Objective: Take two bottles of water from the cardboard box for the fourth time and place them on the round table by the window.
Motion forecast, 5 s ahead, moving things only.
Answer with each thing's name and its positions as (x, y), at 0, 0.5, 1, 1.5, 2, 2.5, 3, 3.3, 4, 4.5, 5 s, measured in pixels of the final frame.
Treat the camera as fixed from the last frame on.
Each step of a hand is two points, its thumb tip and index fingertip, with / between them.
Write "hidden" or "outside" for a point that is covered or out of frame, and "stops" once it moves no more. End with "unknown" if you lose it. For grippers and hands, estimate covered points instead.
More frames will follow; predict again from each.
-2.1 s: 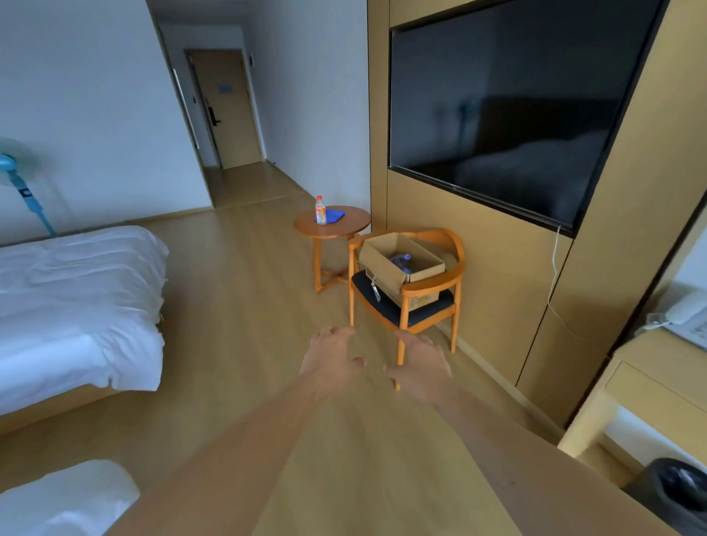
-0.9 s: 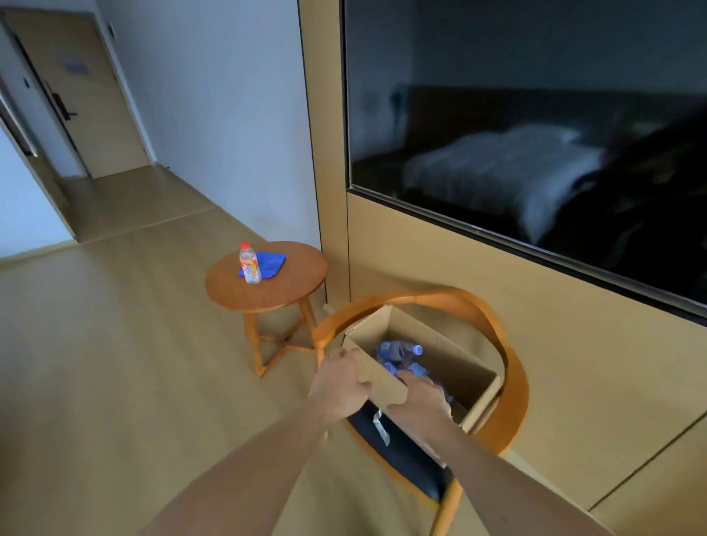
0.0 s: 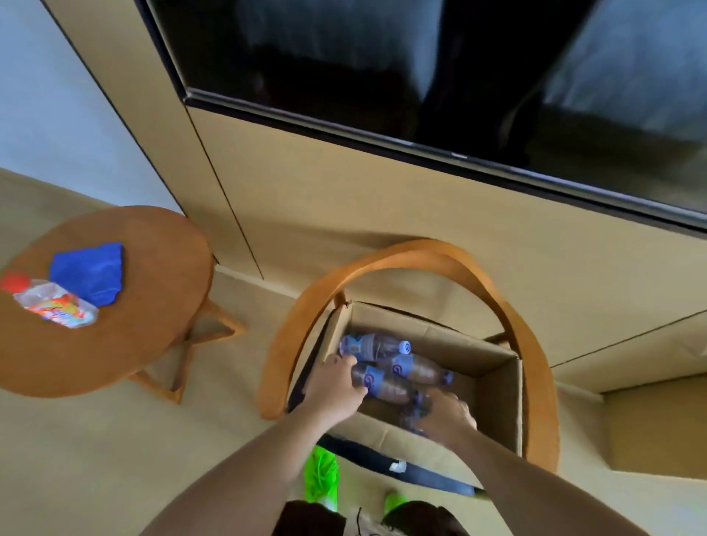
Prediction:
clear water bottle with blue label: (372, 347) (372, 347) (373, 349) (373, 369) (381, 366) (470, 292) outside hidden hidden hidden hidden
clear water bottle with blue label: (418, 413) (418, 413) (433, 423) (436, 422) (437, 387) (524, 344) outside hidden hidden hidden hidden
left hand: (366, 382)/(357, 357) (377, 382)/(372, 365) (373, 371)/(373, 336) (380, 380)/(381, 353) (405, 367)/(389, 346) (517, 288)/(498, 283) outside unknown
right hand: (408, 420)/(419, 398) (423, 429)/(432, 413) (411, 427)/(419, 408) (413, 434)/(417, 405) (421, 395)/(434, 372) (517, 320)/(522, 318) outside unknown

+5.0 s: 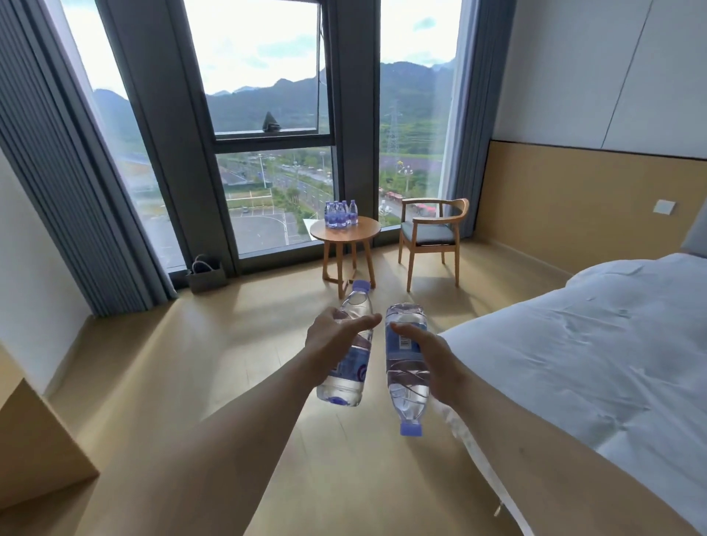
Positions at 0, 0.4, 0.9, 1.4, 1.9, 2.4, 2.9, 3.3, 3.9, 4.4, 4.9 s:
clear water bottle with blue label: (348, 346) (336, 267) (319, 220) (323, 210) (334, 198) (340, 197) (338, 197) (343, 203) (340, 212) stops
clear water bottle with blue label: (407, 366) (376, 273) (346, 229) (344, 211) (352, 201) (354, 199) (352, 199) (357, 209) (353, 214) (349, 210) (348, 210)
left hand: (379, 312)/(353, 315) (357, 243)/(340, 251) (333, 204)/(323, 213) (334, 197)/(326, 205) (343, 189)/(337, 196) (347, 188)/(343, 196) (345, 190)/(341, 198) (347, 201)/(343, 204) (342, 213)/(341, 212) stops
right hand: (390, 326)/(390, 336) (364, 247)/(364, 257) (337, 211)/(341, 221) (338, 198)/(340, 208) (347, 191)/(347, 198) (350, 191)/(350, 196) (348, 194)/(349, 198) (352, 207)/(354, 210) (352, 211)/(353, 212) (348, 207)/(353, 207) (346, 205)/(352, 207)

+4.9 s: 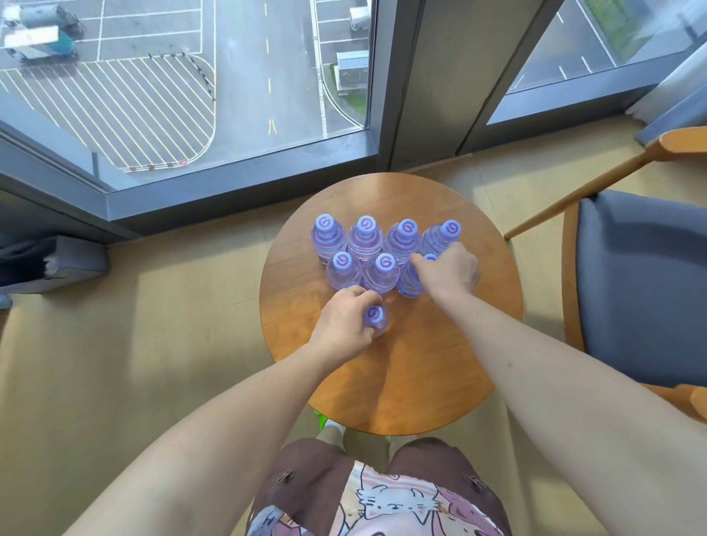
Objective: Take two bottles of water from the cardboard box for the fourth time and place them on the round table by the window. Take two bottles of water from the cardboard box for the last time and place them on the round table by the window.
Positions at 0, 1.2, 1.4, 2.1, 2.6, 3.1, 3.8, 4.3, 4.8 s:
clear water bottle with blue label: (418, 275) (421, 289) (421, 289) hidden hidden hidden hidden hidden hidden
left hand: (370, 328)/(378, 307) (338, 270)/(332, 237) (291, 293)/(262, 253) outside unknown
right hand: (414, 254)/(440, 259) (406, 232)/(420, 213) (351, 263)/(356, 230) outside unknown

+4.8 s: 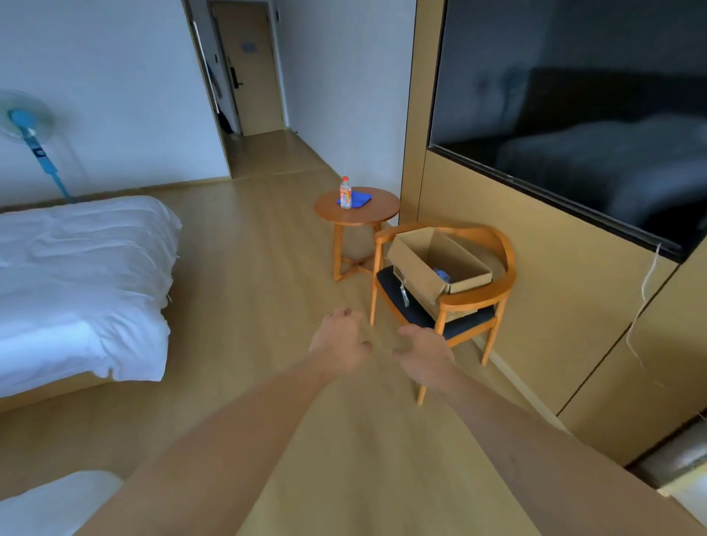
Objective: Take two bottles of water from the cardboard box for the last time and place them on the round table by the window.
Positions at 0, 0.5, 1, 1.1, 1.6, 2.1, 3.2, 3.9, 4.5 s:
clear water bottle with blue label: hidden hidden hidden hidden (422, 280) (422, 280) (416, 284) (429, 262) (472, 216)
clear water bottle with blue label: (442, 276) (442, 276) (442, 276) (442, 276) (442, 276) (442, 276) (440, 288) (448, 277) (471, 237)
left hand: (367, 344)/(360, 319) (362, 257)/(364, 243) (383, 234)/(386, 228) (390, 230)/(393, 225) (416, 234)/(419, 232) (419, 248)/(423, 249) (412, 282)/(421, 285) (421, 260)/(428, 259) (467, 209)/(479, 221)
right hand: (392, 350)/(391, 335) (375, 269)/(382, 264) (391, 241)/(402, 239) (401, 240)/(411, 240) (423, 247)/(429, 252) (427, 256)/(431, 263) (429, 286)/(442, 283) (442, 268)/(457, 277) (468, 226)/(481, 234)

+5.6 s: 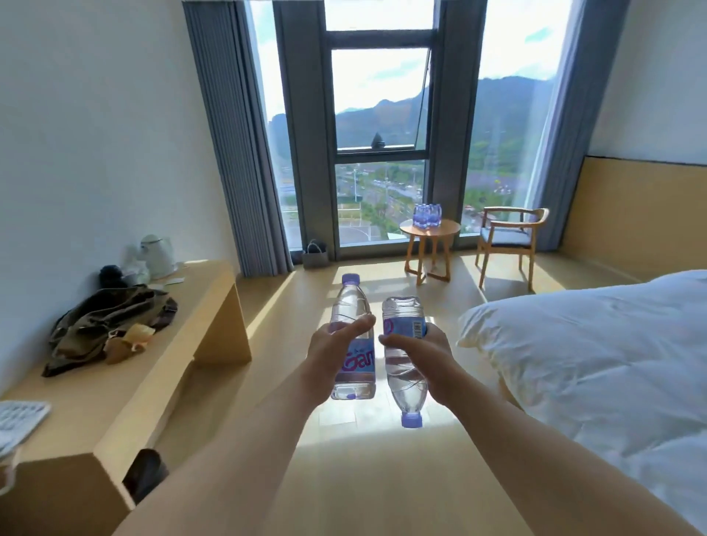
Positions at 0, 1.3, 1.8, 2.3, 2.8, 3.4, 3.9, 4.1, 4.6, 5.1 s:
clear water bottle with blue label: (352, 340) (404, 208) (408, 201) (409, 193) (417, 186) (419, 189) (423, 201) (424, 206) (426, 215) (428, 218)
clear water bottle with blue label: (405, 358) (428, 218) (424, 209) (424, 199) (433, 189) (432, 190) (435, 200) (437, 204) (435, 211) (433, 211)
left hand: (373, 315)/(361, 324) (415, 199)/(407, 207) (416, 190)/(411, 201) (415, 184)/(413, 194) (423, 180)/(421, 185) (425, 186)/(420, 188) (427, 200)/(423, 200) (428, 205)/(424, 204) (427, 214)/(426, 214) (428, 218)/(427, 217)
right hand: (379, 340)/(392, 330) (419, 209)/(424, 210) (417, 202)/(422, 203) (418, 194)/(422, 195) (427, 184)/(431, 186) (427, 187)/(431, 188) (431, 199)/(433, 201) (434, 204)/(436, 206) (433, 211)/(436, 213) (431, 211)/(436, 211)

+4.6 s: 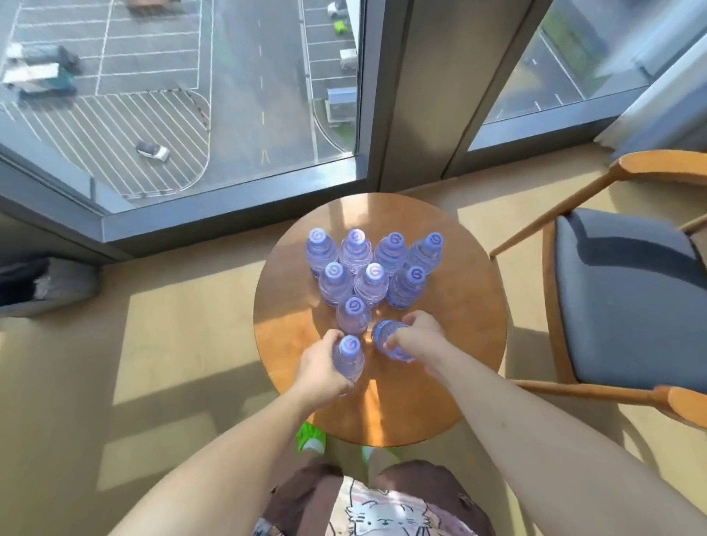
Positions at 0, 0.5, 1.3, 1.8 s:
clear water bottle with blue label: (347, 360) (358, 359) (366, 348) (370, 346)
clear water bottle with blue label: (395, 339) (386, 321) (386, 313) (386, 313)
left hand: (356, 389)/(348, 345) (359, 379)/(354, 341) (381, 369)/(350, 338) (384, 367)/(352, 340)
right hand: (387, 346)/(400, 321) (379, 310)/(405, 300) (380, 301)/(399, 302) (392, 289)/(403, 302)

